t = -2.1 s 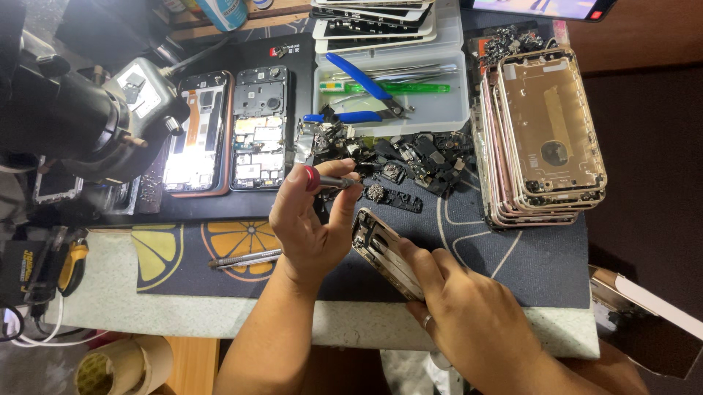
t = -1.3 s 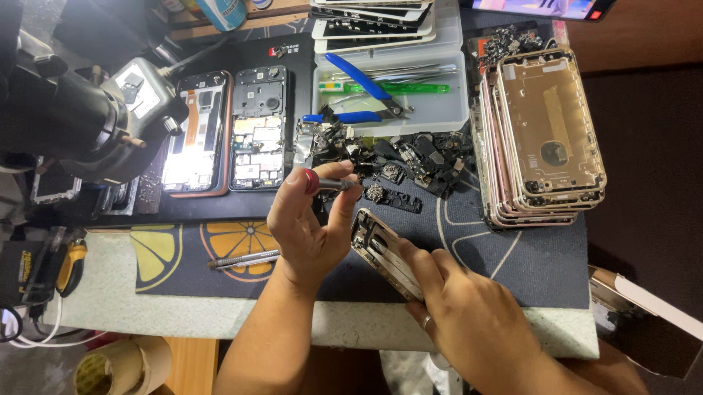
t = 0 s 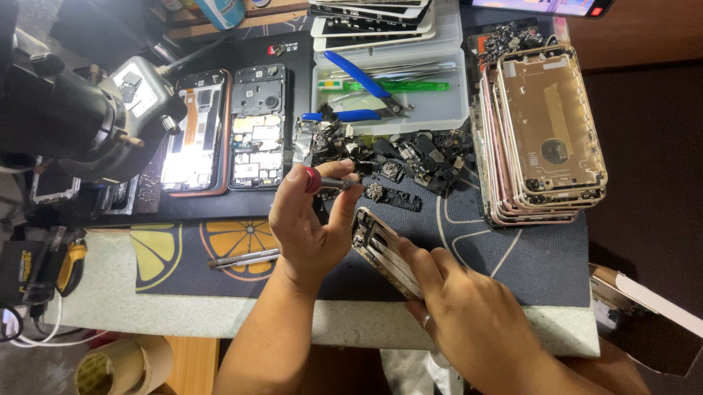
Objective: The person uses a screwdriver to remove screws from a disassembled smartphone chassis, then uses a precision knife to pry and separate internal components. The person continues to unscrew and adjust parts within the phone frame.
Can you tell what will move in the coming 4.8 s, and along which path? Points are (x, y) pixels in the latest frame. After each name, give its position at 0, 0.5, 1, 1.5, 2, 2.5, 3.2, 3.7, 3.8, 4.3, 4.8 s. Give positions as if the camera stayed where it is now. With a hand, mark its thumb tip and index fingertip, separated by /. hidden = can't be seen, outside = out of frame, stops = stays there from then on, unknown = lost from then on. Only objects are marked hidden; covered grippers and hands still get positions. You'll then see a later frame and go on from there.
red-capped precision screwdriver: (331, 182) (331, 183) (330, 183) (330, 185) (332, 185) (330, 187) (308, 197) (311, 195) stops
left hand: (358, 188)/(304, 171) (357, 189)/(302, 172) (357, 189)/(302, 172) (357, 190)/(299, 173) (358, 191)/(303, 172) (356, 192)/(301, 176) (336, 192)/(264, 198) (341, 193)/(271, 195) (341, 193)/(271, 195) (346, 194)/(277, 194) (345, 194)/(278, 196)
right hand: (411, 303)/(401, 232) (411, 303)/(399, 231) (411, 304)/(399, 232) (410, 303)/(400, 233) (411, 303)/(401, 234) (411, 298)/(399, 230) (409, 282)/(390, 230) stops

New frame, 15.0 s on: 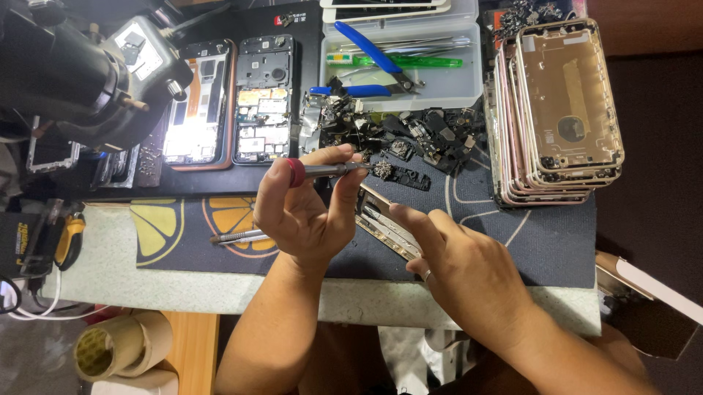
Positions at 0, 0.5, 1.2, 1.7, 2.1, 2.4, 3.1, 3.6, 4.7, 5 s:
red-capped precision screwdriver: (324, 170) (323, 170) (322, 172) (322, 173) (323, 172) (324, 171) (326, 172) (327, 172) (335, 224) (342, 221)
gold smartphone chassis: (393, 227) (393, 227) (391, 227) (391, 226) (393, 226) (393, 225) (393, 226) (392, 228) (371, 220) (372, 220)
left hand: (359, 172)/(285, 168) (355, 172)/(284, 167) (347, 175)/(283, 168) (341, 178)/(283, 164) (339, 177)/(283, 163) (340, 176)/(287, 164) (344, 178)/(289, 167) (345, 176)/(291, 167) (349, 225)/(313, 216) (355, 222)/(326, 211)
right hand: (417, 261)/(401, 205) (414, 263)/(400, 207) (416, 260)/(400, 206) (415, 261)/(401, 205) (414, 261)/(402, 205) (415, 260)/(401, 204) (416, 259)/(402, 206) (417, 258)/(399, 207) (391, 253)/(381, 206) (391, 254)/(379, 206)

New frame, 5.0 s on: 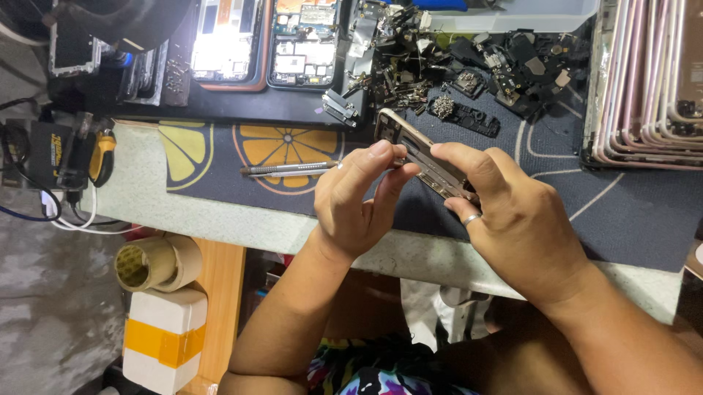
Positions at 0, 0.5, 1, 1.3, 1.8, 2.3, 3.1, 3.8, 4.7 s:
red-capped precision screwdriver: (397, 161) (403, 159) (403, 148) (402, 141) (433, 151) hidden hidden hidden hidden
gold smartphone chassis: (428, 165) (429, 167) (433, 168) (435, 172) (439, 168) (440, 166) (445, 170) stops
left hand: (409, 165)/(380, 147) (412, 160)/(388, 142) (419, 162)/(405, 140) (425, 155)/(412, 129) (423, 170)/(446, 149) (422, 157)/(433, 130) (427, 165)/(451, 141) (439, 155)/(433, 137) (435, 159)/(453, 138)
right hand: (445, 206)/(443, 147) (447, 206)/(441, 149) (447, 207)/(440, 151) (447, 200)/(440, 150) (458, 198)/(454, 140) (455, 195)/(452, 140) (454, 200)/(453, 140) (446, 200)/(448, 143) (452, 198)/(452, 139)

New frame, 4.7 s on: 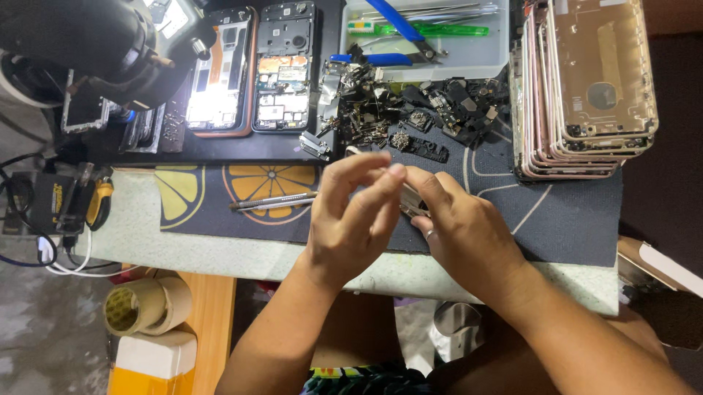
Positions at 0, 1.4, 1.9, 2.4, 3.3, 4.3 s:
red-capped precision screwdriver: hidden hidden hidden hidden (334, 172) (368, 86)
left hand: (394, 186)/(400, 166) (389, 185)/(392, 162) (391, 181)/(392, 164) (396, 180)/(396, 159) (351, 175)/(317, 154) (392, 131)/(385, 53)
right hand: (417, 221)/(408, 170) (416, 218)/(411, 169) (413, 219)/(408, 169) (412, 221)/(409, 170) (406, 224)/(402, 167) (428, 234)/(403, 175)

